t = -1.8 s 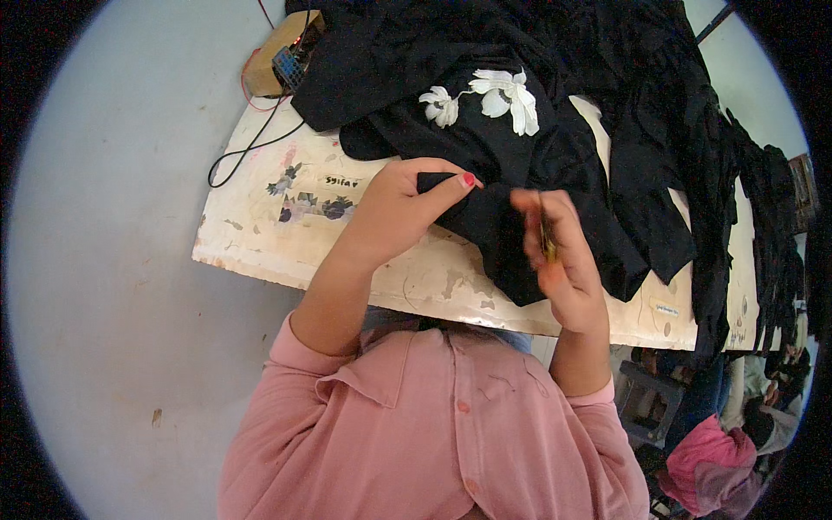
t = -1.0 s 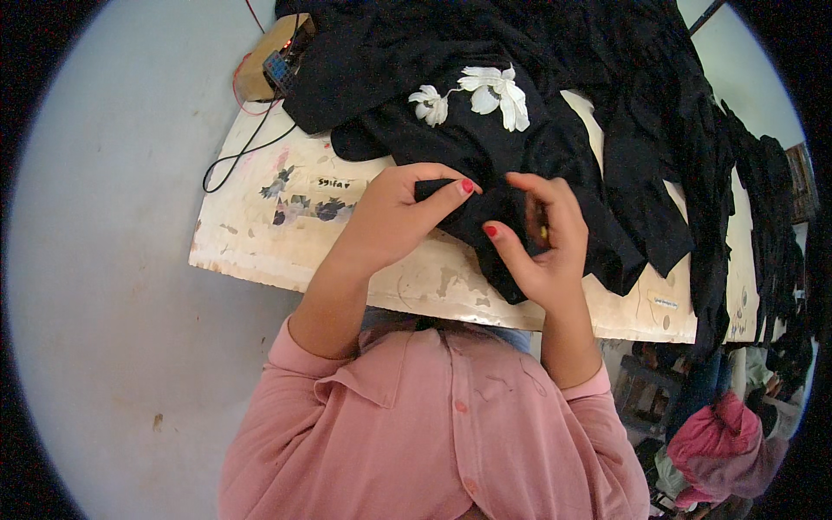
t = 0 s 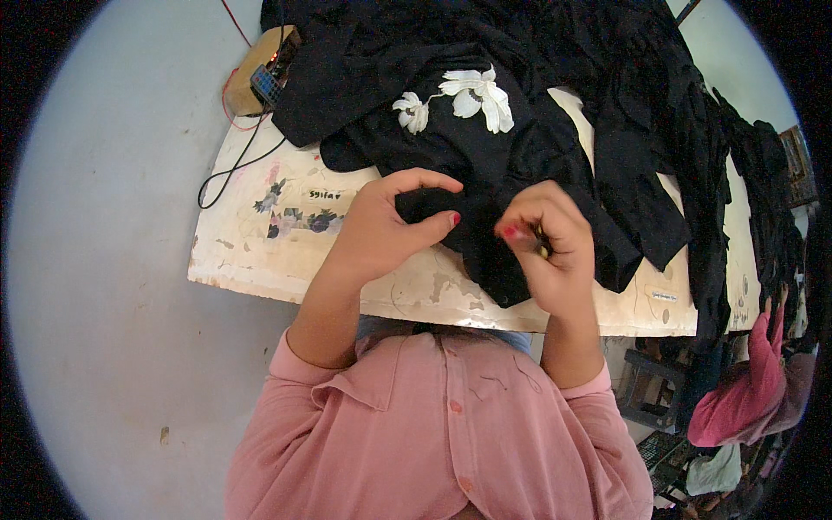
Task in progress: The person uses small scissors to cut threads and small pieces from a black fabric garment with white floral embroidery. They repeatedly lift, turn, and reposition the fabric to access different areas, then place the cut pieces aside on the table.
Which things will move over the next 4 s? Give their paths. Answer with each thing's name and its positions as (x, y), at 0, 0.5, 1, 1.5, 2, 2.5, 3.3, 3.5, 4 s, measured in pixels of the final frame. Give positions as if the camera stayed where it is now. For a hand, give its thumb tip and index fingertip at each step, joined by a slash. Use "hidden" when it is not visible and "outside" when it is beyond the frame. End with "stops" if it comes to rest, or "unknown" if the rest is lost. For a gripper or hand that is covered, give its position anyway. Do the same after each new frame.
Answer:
black garment with white flowers: (468, 159) (469, 159) (465, 176) stops
small yellow-handled thread snips: (538, 242) (539, 240) (475, 322) (465, 292) (510, 250) (478, 268) (469, 258) (462, 257) (472, 276)
left hand: (450, 222)/(454, 196) (457, 228)/(450, 218) (408, 251)/(329, 183) (426, 250)/(429, 231) (420, 248)/(428, 236) (422, 262)/(424, 226) (427, 271)/(423, 233) (426, 271)/(422, 233) (428, 261)/(429, 224)
right hand: (503, 233)/(504, 225) (493, 234)/(504, 192) (463, 279)/(472, 272) (449, 280)/(454, 254) (465, 250)/(468, 239) (451, 261)/(449, 251) (476, 269)/(466, 238) (470, 270)/(460, 244) (454, 270)/(462, 250)

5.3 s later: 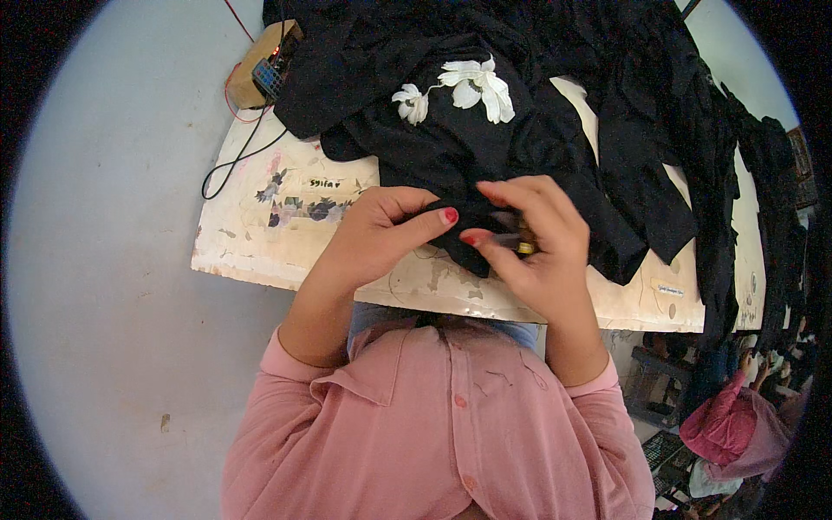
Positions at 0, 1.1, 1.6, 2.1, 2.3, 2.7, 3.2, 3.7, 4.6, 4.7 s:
small yellow-handled thread snips: (515, 238) (493, 253) (515, 200) (474, 205) (478, 200) (478, 199) (489, 205) (485, 214) (537, 230) (533, 253)
left hand: (453, 215)/(445, 237) (445, 192)/(446, 211) (436, 185)/(439, 205) (438, 181)/(437, 208) (435, 184)/(433, 208) (440, 184)/(441, 208) (448, 199)/(448, 217) (452, 209)/(448, 227) (444, 228)/(440, 216) (411, 203)/(408, 185)
right hand: (484, 220)/(491, 199) (487, 235)/(477, 205) (501, 240)/(505, 174) (480, 225)/(474, 185) (484, 218)/(481, 181) (485, 214)/(479, 178) (498, 222)/(490, 189) (493, 229)/(487, 194) (497, 228)/(503, 196) (504, 238)/(506, 219)

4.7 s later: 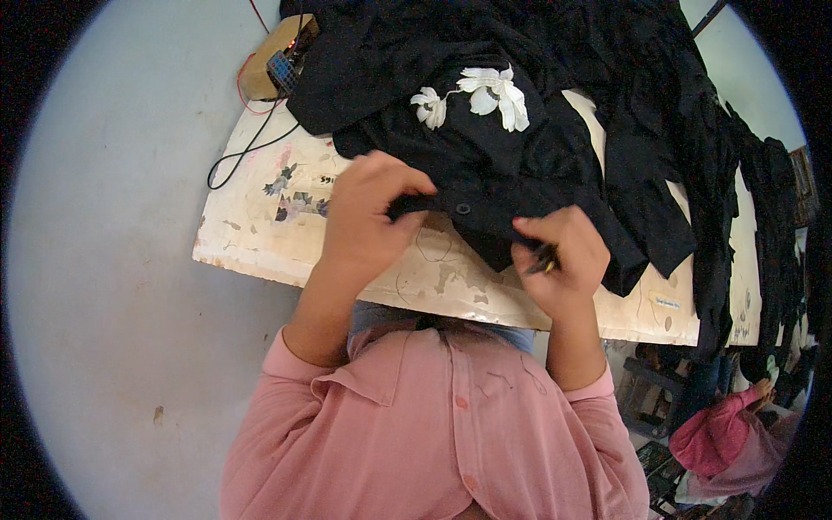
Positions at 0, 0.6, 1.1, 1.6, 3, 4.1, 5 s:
black garment with white flowers: (481, 157) (466, 184) (452, 198) (473, 204) (473, 179) (487, 211) (459, 237)
small yellow-handled thread snips: (543, 260) (446, 322) (529, 220) (594, 128) (511, 149) (744, 228) (496, 216)
left hand: (424, 205)/(423, 187) (355, 176)/(402, 166) (350, 247)/(368, 226) (391, 242)/(403, 206) (444, 232)/(459, 203) (359, 193)/(348, 181) (437, 187)/(457, 199)
right hand: (515, 244)/(518, 225) (442, 317)/(433, 299) (483, 142)/(491, 126) (557, 105)/(574, 94) (511, 164)/(507, 136) (720, 211)/(722, 213) (501, 230)/(501, 185)

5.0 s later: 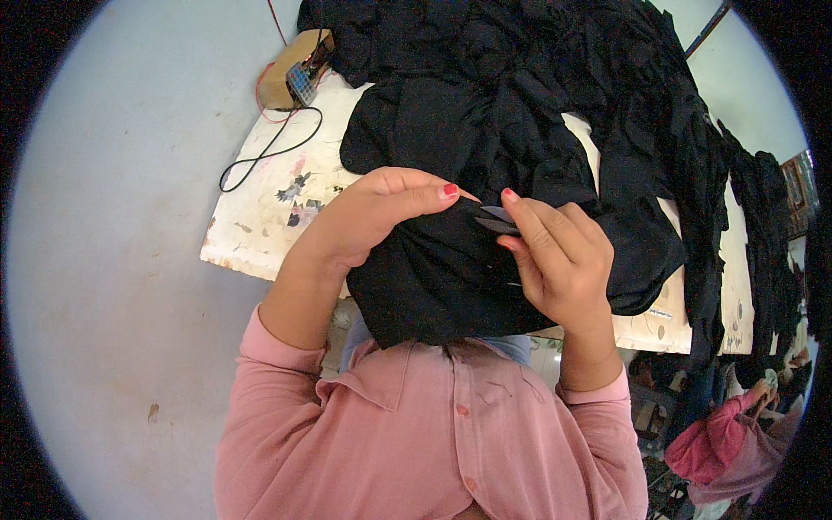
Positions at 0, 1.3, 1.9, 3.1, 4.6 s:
black garment with white flowers: (468, 240) (471, 237) (485, 218) (501, 224) (502, 244)
small yellow-handled thread snips: (502, 221) (513, 217) (648, 220) (661, 229) (576, 211)
left hand: (450, 193)/(466, 207) (454, 205)/(458, 212) (356, 169)/(357, 164) (448, 179)/(425, 177) (494, 231)/(508, 226)
right hand: (506, 235)/(508, 192) (489, 228)/(487, 195) (605, 230)/(608, 218) (620, 227)/(628, 208) (563, 238)/(571, 184)

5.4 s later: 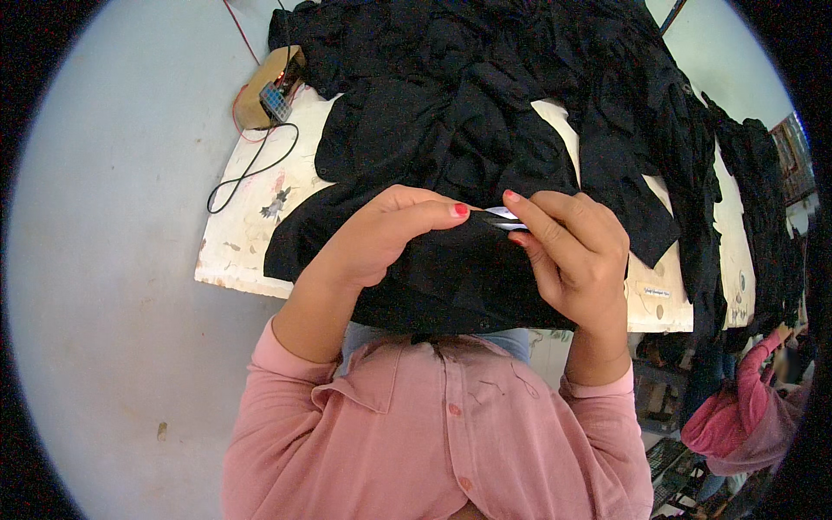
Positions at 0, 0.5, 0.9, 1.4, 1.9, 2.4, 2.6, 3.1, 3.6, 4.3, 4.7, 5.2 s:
black garment with white flowers: (462, 240) (456, 237) (456, 236) (455, 235) (456, 239) (457, 227) (466, 256) (467, 223) (475, 216) (481, 223) (465, 223) (463, 225)
small yellow-handled thread snips: (507, 218) (496, 218) (494, 212) (492, 214) (521, 212) (591, 208) (570, 210) (598, 224) (612, 207) (605, 216) (530, 239) (553, 225)
left hand: (457, 212)/(473, 217) (460, 211)/(472, 215) (458, 208)/(470, 208) (458, 206)/(467, 204) (448, 217)/(456, 226) (393, 193)/(395, 177) (476, 211)/(479, 190) (408, 205)/(394, 190) (424, 173)/(417, 174) (468, 183)/(484, 172) (466, 180)/(477, 167) (466, 186)/(479, 182)
right hand: (518, 236)/(512, 197) (514, 234)/(506, 201) (516, 229)/(506, 193) (513, 230)/(499, 195) (499, 236)/(487, 192) (541, 219)/(542, 209) (523, 222)/(526, 214) (557, 231)/(563, 221) (590, 223)/(582, 205) (549, 217)/(555, 172) (531, 218)/(523, 203) (518, 236)/(533, 176)

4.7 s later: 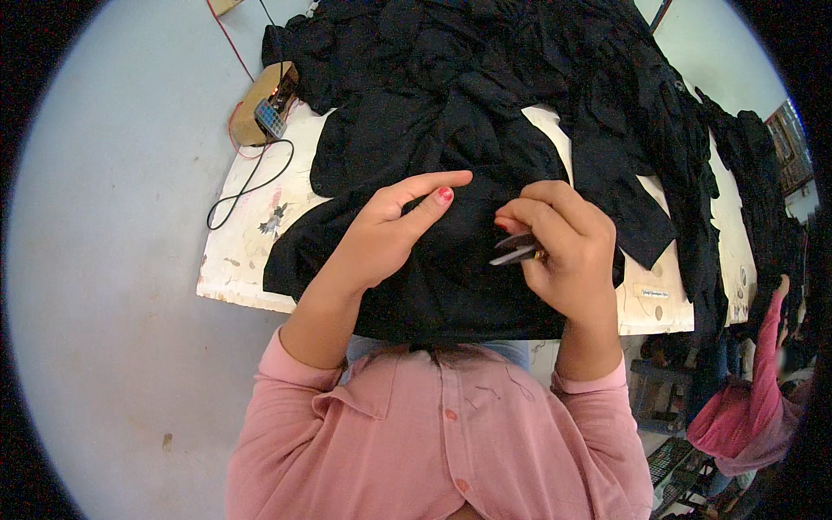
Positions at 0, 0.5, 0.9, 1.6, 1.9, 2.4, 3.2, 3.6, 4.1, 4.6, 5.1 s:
black garment with white flowers: (455, 234) (452, 237) (450, 250) (451, 236) (449, 234) (451, 235) (452, 248) (452, 245) (448, 232) (454, 228) (446, 219)
small yellow-handled thread snips: (519, 248) (541, 233) (502, 268) (538, 222) (569, 224) (532, 216) (493, 212) (488, 210) (531, 233) (609, 221) (620, 220)
left hand: (453, 193)/(465, 179) (453, 199)/(467, 193) (463, 211)/(475, 189) (451, 191)/(462, 179) (454, 193)/(467, 177) (456, 190)/(469, 175) (466, 202)/(476, 181) (460, 200)/(471, 179) (445, 196)/(457, 178) (333, 183)/(344, 166) (275, 149)/(285, 129)
right hand: (519, 227)/(509, 213) (506, 245)/(519, 185) (492, 235)/(494, 216) (498, 225)/(511, 183) (508, 211)/(526, 188) (512, 242)/(527, 186) (506, 227)/(504, 189) (509, 225)/(497, 192) (497, 243)/(506, 221) (574, 229)/(576, 219) (575, 236)/(583, 213)

